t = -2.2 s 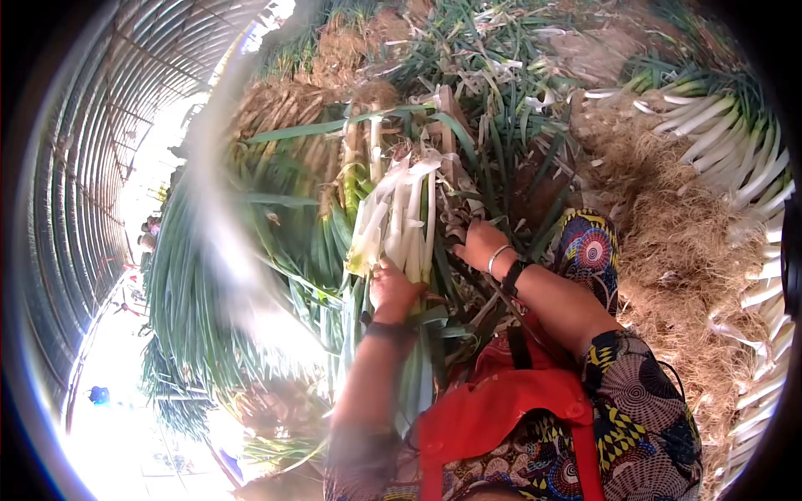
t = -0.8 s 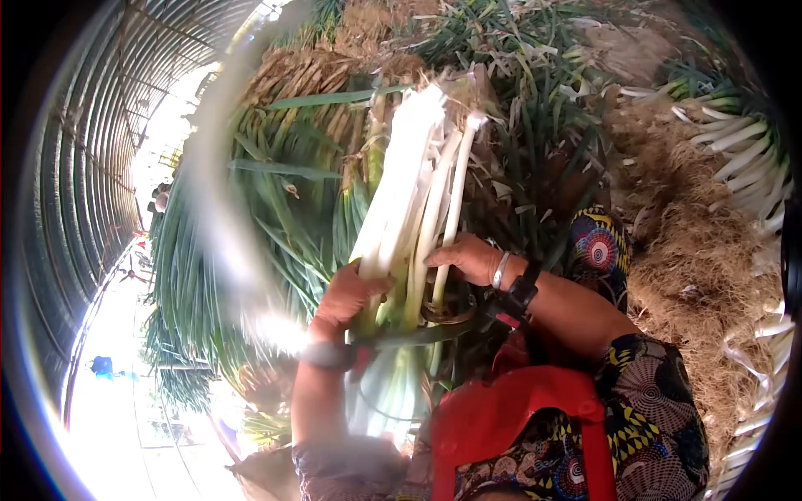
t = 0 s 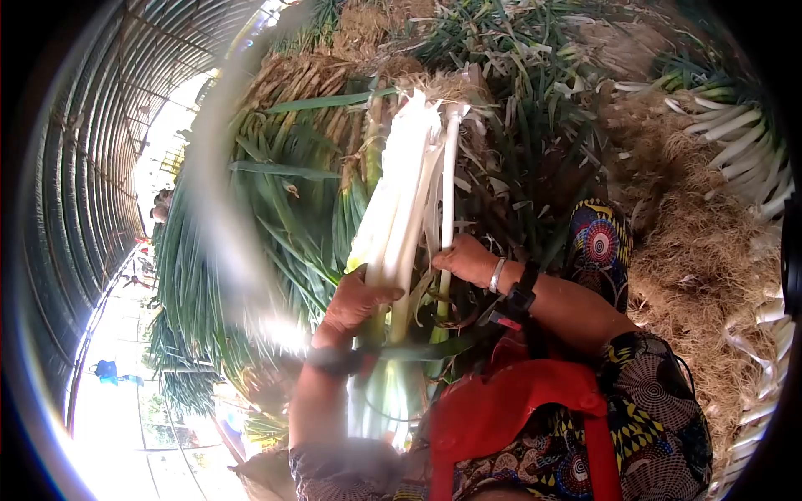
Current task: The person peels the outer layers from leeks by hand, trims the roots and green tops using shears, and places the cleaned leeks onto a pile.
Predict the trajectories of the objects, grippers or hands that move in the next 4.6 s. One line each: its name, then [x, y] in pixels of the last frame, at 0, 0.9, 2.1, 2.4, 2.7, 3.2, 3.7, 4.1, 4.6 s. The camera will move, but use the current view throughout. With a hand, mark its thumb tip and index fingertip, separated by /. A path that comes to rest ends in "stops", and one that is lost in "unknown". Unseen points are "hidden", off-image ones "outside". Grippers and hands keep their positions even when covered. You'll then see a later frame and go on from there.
bunch of white-stalked leeks: [395, 269] [370, 267] [384, 324] [341, 316] [333, 315] [346, 372] [354, 322] [373, 309] [388, 325]
left hand: [400, 294]/[393, 276] [376, 288]/[370, 266] [389, 372]/[372, 317] [353, 344]/[337, 305] [345, 341]/[328, 311] [361, 395]/[337, 361] [367, 333]/[347, 315] [391, 329]/[364, 312] [404, 345]/[380, 321]
right hand: [430, 260]/[436, 264] [384, 254]/[387, 257] [383, 129]/[343, 183] [406, 179]/[366, 207] [361, 224]/[358, 207] [420, 4]/[435, 6] [447, 201]/[438, 202] [337, 179]/[346, 163] [414, 86]/[415, 87]

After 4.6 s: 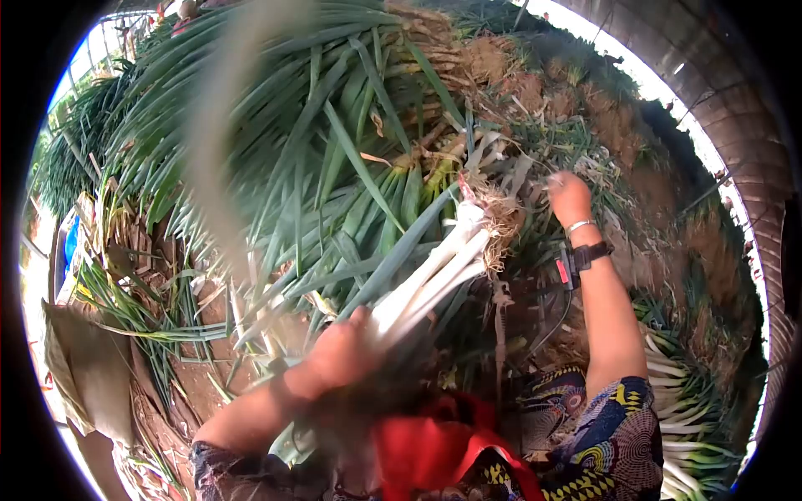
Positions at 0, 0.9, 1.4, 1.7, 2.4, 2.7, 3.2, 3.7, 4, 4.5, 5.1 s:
bunch of white-stalked leeks: [376, 328] [383, 360] [380, 370] [380, 369] [376, 365] [376, 364] [374, 353] [372, 351] [371, 353] [370, 363] [370, 329]
left hand: [380, 358]/[367, 318] [376, 376]/[378, 353] [371, 383]/[382, 355] [373, 383]/[382, 355] [366, 383]/[372, 355] [366, 376]/[373, 352] [366, 368]/[368, 342] [367, 369]/[366, 340] [368, 366]/[368, 342] [368, 372]/[374, 351] [376, 355]/[372, 309]
right hand: [552, 182]/[549, 182] [507, 276]/[516, 278] [479, 329]/[481, 321] [517, 264]/[511, 271] [567, 253]/[565, 251] [495, 311]/[502, 309] [565, 245]/[566, 250] [470, 292]/[487, 283] [511, 262]/[516, 255] [565, 222]/[577, 211] [535, 249]/[540, 244]

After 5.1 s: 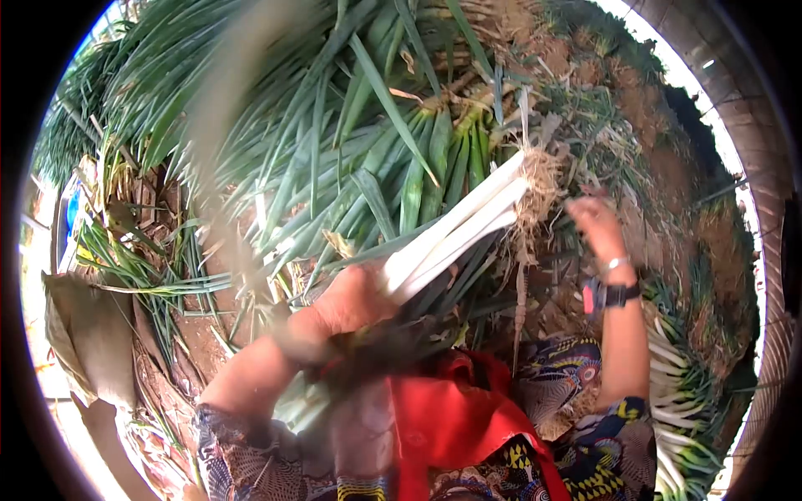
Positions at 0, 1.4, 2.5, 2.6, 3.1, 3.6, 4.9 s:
bunch of white-stalked leeks: [391, 278] [388, 304] [389, 307] [389, 306] [391, 303] [394, 304] [371, 300]
left hand: [397, 308]/[394, 256] [324, 221]/[324, 220] [379, 293]/[393, 278] [384, 300]/[395, 282] [399, 282]/[392, 268] [396, 311]/[405, 293] [266, 221]/[259, 200]
right hand: [569, 208]/[572, 204] [516, 217]/[503, 215] [522, 222]/[506, 207] [517, 219]/[504, 207] [509, 215]/[499, 210] [505, 213]/[498, 210] [504, 204]/[493, 199]

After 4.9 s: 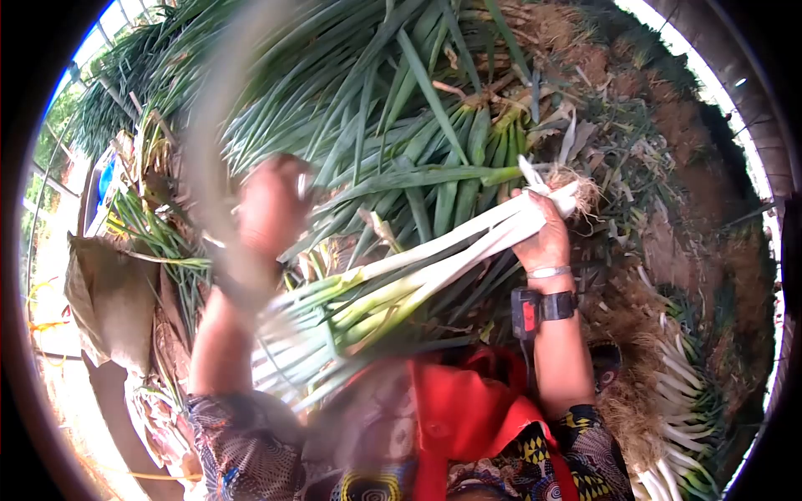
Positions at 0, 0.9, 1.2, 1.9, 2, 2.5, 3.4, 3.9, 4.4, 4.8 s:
bunch of white-stalked leeks: [403, 278] [454, 277] [590, 148] [593, 138] [592, 140] [605, 179] [667, 301] hidden hidden hidden
left hand: [310, 191]/[305, 171] [477, 304]/[488, 257] [307, 249]/[312, 239] [547, 176]/[534, 156] [597, 197]/[573, 172] [466, 284]/[475, 273] [693, 322]/[686, 306] [685, 360]/[700, 344] [597, 243]/[594, 235] [505, 212]/[502, 208]
right hand: [537, 195]/[527, 190] [542, 206]/[537, 194] [750, 161]/[747, 145] [729, 254]/[735, 244] [728, 256]/[734, 245] [692, 278]/[698, 271] [578, 403]/[592, 387] [681, 496]/[682, 491] outside outside

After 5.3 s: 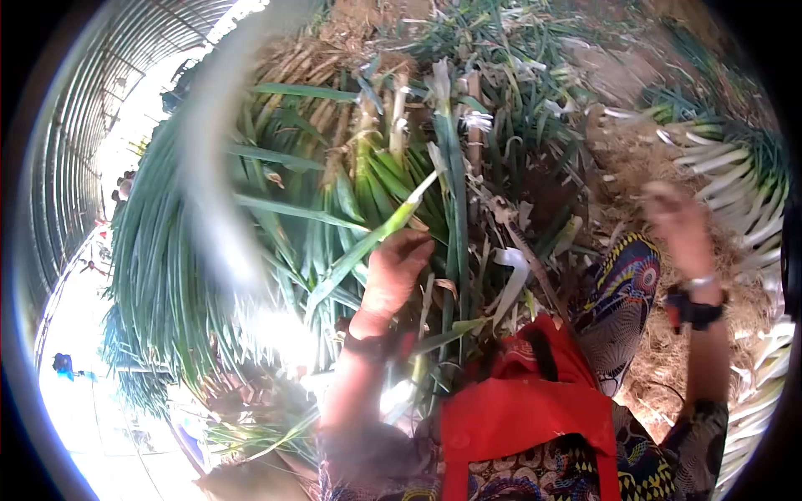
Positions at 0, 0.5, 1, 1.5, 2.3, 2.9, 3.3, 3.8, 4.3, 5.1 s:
metal trimming tool: [501, 213] [507, 212] [533, 150] [515, 189] [445, 165] [452, 209] [461, 225] [450, 172] [481, 191] [437, 276]
bunch of leeks with brown outer skins: [382, 175] [382, 175] [377, 171] [390, 220] [407, 228] [409, 224] [408, 227] [408, 227] [414, 232] [391, 232]
left hand: [428, 248]/[426, 240] [365, 154]/[358, 155] [399, 175]/[376, 172] [415, 245]/[389, 233] [440, 258]/[405, 239] [437, 262]/[405, 231] [432, 258]/[410, 235] [434, 258]/[406, 234] [427, 253]/[416, 242] [374, 226]/[347, 212]
right hand: [658, 215]/[654, 193] [516, 222]/[517, 228] [549, 166]/[528, 162] [520, 205]/[514, 210] [453, 196]/[451, 186] [459, 233]/[461, 223] [470, 246]/[473, 226] [457, 198]/[457, 187] [479, 219]/[489, 211] [453, 302]/[460, 279]

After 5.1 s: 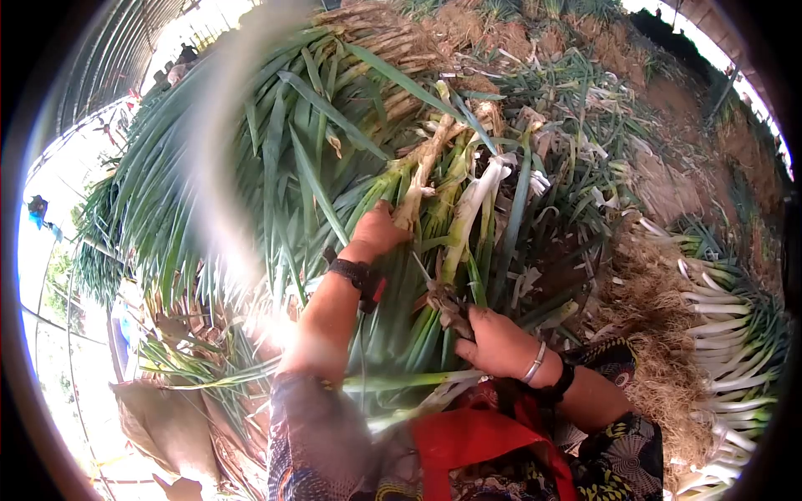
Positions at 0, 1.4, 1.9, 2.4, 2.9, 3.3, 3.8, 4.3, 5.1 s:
metal trimming tool: [449, 308] [446, 205] [442, 240] [452, 231] [483, 194] [492, 253] [483, 321] [490, 291] [501, 232]
bunch of leeks with brown outer skins: [414, 244] [407, 225] [407, 229] [407, 234] [407, 243] [415, 242] [427, 249] [436, 240] [432, 242]
left hand: [410, 236]/[388, 209] [406, 234]/[395, 223] [397, 239]/[387, 218] [396, 257]/[391, 239] [395, 252]/[387, 231] [414, 248]/[411, 245] [441, 257]/[436, 245] [459, 258]/[440, 236] [445, 251]/[439, 244]
right hand: [459, 340]/[472, 321] [446, 222]/[455, 220] [452, 268]/[451, 253] [454, 263]/[468, 254] [474, 218]/[488, 220] [493, 272]/[499, 270] [492, 352]/[509, 334] [503, 320]/[515, 306] [503, 268]/[516, 257]

